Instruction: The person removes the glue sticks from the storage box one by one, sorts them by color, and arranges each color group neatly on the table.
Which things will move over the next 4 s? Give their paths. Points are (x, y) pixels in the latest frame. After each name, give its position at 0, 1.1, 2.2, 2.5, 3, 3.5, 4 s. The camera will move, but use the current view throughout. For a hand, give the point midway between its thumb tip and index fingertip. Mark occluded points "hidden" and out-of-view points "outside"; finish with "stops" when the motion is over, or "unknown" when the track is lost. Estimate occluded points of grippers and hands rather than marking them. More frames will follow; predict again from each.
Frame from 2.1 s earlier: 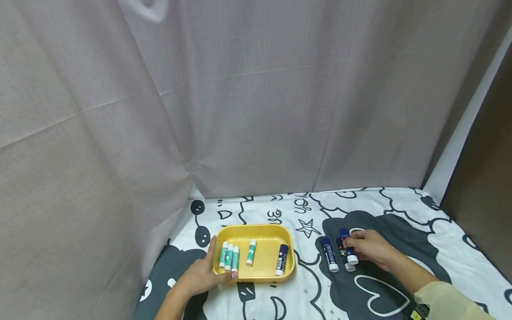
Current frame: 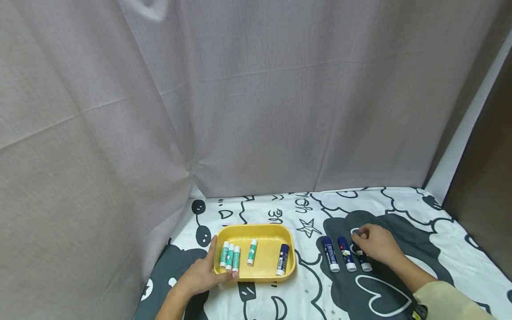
blue glue stick: (282, 260) (282, 260) (282, 260) (282, 264) (282, 264) (274, 251) (279, 243)
right hand: (364, 232) (305, 232) (280, 248) (280, 249) (281, 251) (278, 238) (284, 229)

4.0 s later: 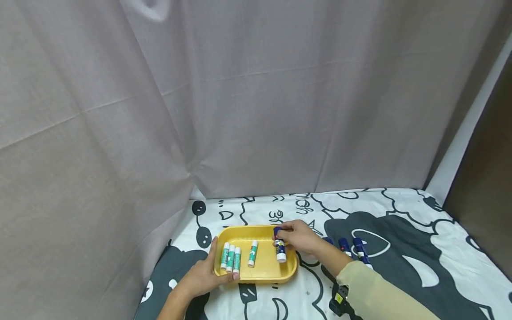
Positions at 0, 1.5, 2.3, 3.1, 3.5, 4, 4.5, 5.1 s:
blue glue stick: (280, 244) (332, 243) (372, 250) (382, 254) stops
right hand: (285, 230) (333, 228) (371, 234) (380, 240) (381, 240) (372, 225) (339, 222) (297, 228)

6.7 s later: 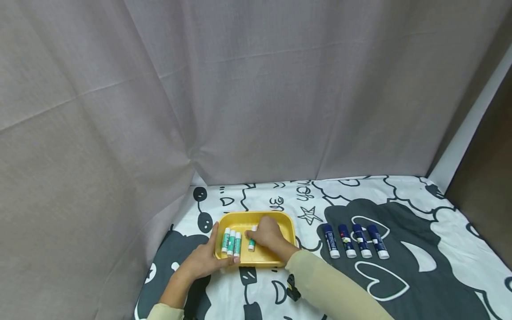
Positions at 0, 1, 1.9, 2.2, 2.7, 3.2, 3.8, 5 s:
green glue stick: (253, 238) (263, 232) (300, 240) (313, 246) (331, 264) (342, 279) (342, 282) (342, 283)
right hand: (260, 233) (269, 225) (304, 230) (318, 237) (335, 255) (344, 271) (344, 272) (319, 233)

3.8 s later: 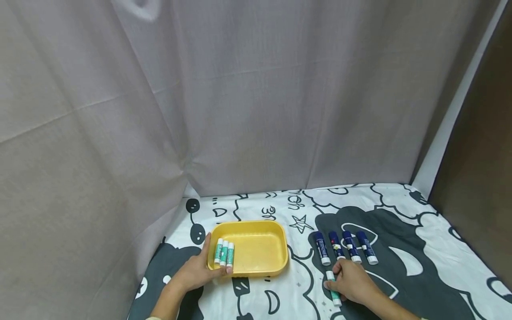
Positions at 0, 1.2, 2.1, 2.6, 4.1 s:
right hand: (336, 278) (310, 239) (277, 233) (263, 238) (241, 244)

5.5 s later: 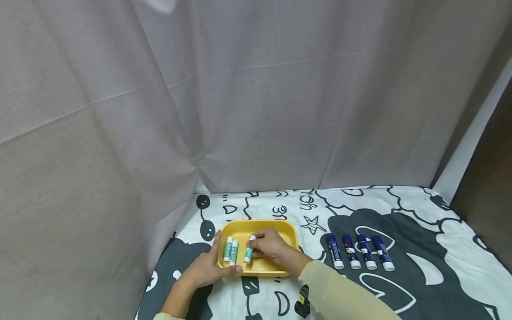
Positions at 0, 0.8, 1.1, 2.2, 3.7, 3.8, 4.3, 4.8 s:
green glue stick: (250, 249) (265, 247) (273, 248) (298, 252) (355, 284) (356, 286) (359, 293) (362, 293)
right hand: (256, 240) (271, 239) (278, 238) (302, 240) (357, 269) (358, 272) (365, 280) (366, 281)

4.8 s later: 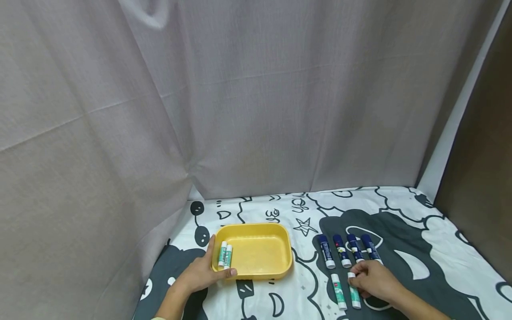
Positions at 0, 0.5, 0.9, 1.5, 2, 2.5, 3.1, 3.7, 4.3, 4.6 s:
right hand: (357, 278) (358, 277) (355, 272) (339, 252) (310, 240) (286, 236) (269, 237) (255, 238) (245, 241) (241, 244)

